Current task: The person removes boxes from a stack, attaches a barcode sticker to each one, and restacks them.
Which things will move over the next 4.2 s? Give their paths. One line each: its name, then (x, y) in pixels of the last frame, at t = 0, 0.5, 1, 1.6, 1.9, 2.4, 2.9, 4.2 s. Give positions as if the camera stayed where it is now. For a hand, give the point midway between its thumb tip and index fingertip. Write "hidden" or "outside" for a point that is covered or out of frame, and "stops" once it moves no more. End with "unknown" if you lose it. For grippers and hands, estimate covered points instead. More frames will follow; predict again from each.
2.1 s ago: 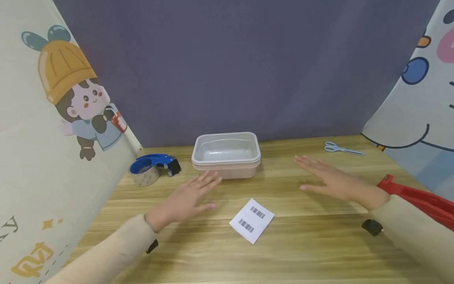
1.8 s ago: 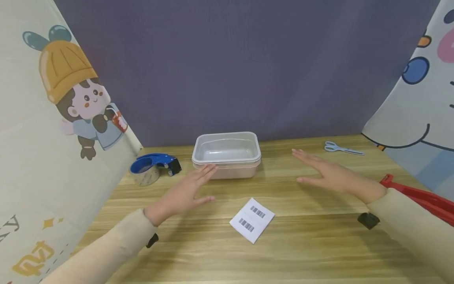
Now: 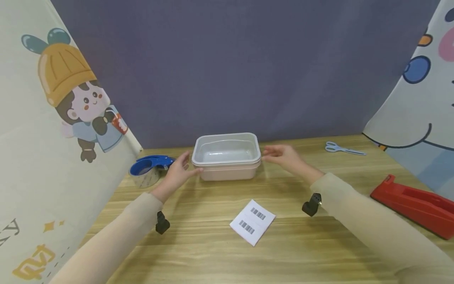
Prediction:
white plastic tub: (226, 150) (226, 150) (225, 150) (224, 149) (223, 148) (223, 148) (223, 146) (246, 138)
right hand: (266, 153) (260, 150) (256, 151) (256, 150) (256, 149) (256, 147) (257, 144) (284, 134)

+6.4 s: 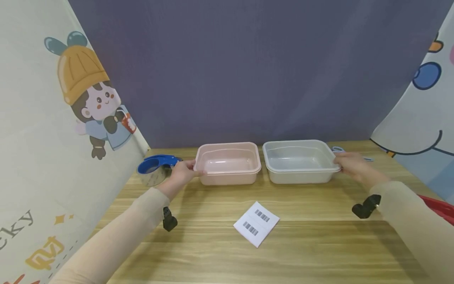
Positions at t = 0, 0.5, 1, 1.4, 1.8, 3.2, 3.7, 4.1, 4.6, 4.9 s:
left hand: (203, 166) (202, 166) (197, 165) (193, 162) (198, 162) (239, 205) (249, 217) (251, 221) (250, 220) (253, 211)

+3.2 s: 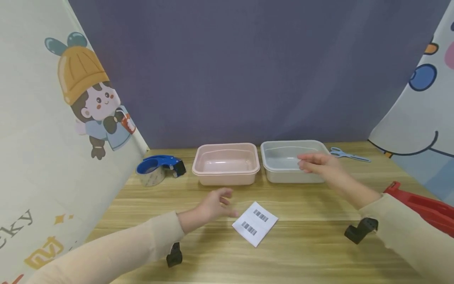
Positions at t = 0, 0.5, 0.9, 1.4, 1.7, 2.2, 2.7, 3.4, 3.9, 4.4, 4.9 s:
white sticker backing sheet: (255, 224) (255, 224) (256, 223) (255, 224) (254, 220) (257, 211) (254, 207) stops
white barcode sticker: (249, 229) (249, 229) (251, 230) (247, 230) (245, 223) (249, 214) (245, 208) stops
left hand: (238, 204) (248, 216) (249, 220) (248, 219) (251, 211) (253, 200) (250, 194) stops
right hand: (302, 161) (292, 172) (280, 182) (268, 193) (265, 194) (264, 195) (263, 193) (259, 194) stops

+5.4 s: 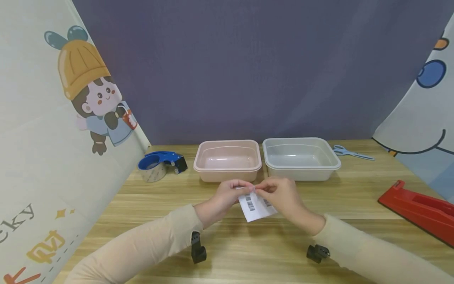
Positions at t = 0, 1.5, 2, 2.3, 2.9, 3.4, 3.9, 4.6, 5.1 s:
white sticker backing sheet: (257, 207) (258, 218) (259, 217) (256, 224) (258, 233) stops
white barcode sticker: (249, 204) (248, 214) (246, 213) (248, 206) (251, 192) (251, 184) (246, 185) (233, 183) (231, 181)
left hand: (255, 190) (252, 198) (247, 201) (245, 203) (253, 212) (252, 198) (240, 192) (227, 187) (224, 184)
right hand: (258, 192) (256, 205) (258, 203) (261, 197) (266, 188) (267, 183) (260, 186) (243, 190) (239, 185)

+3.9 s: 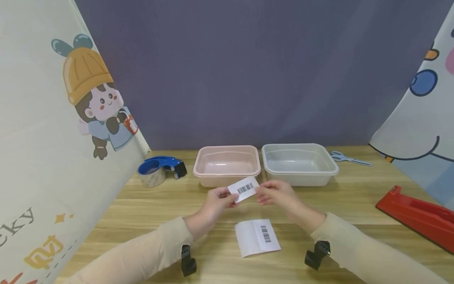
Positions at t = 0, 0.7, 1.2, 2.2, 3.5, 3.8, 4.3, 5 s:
white barcode sticker: (245, 189) (233, 188) (230, 185) (228, 184) (225, 182) (225, 183) (226, 180) (229, 180)
left hand: (240, 196) (227, 192) (224, 188) (221, 184) (221, 183) (223, 190) (234, 191) (228, 182)
right hand: (259, 190) (243, 194) (238, 190) (237, 184) stops

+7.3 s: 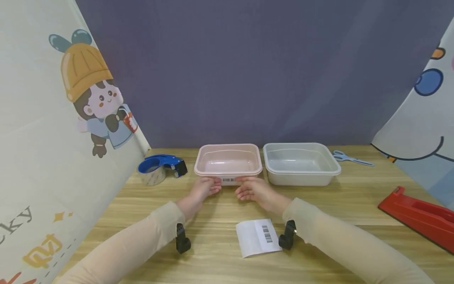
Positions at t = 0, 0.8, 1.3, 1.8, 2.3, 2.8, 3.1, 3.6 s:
left hand: (219, 182) (221, 183) (222, 185) (219, 189) (220, 190) (223, 192) (239, 208) (254, 226)
right hand: (240, 186) (242, 187) (242, 184) (246, 187) (245, 187) (248, 187) (252, 193) (259, 199)

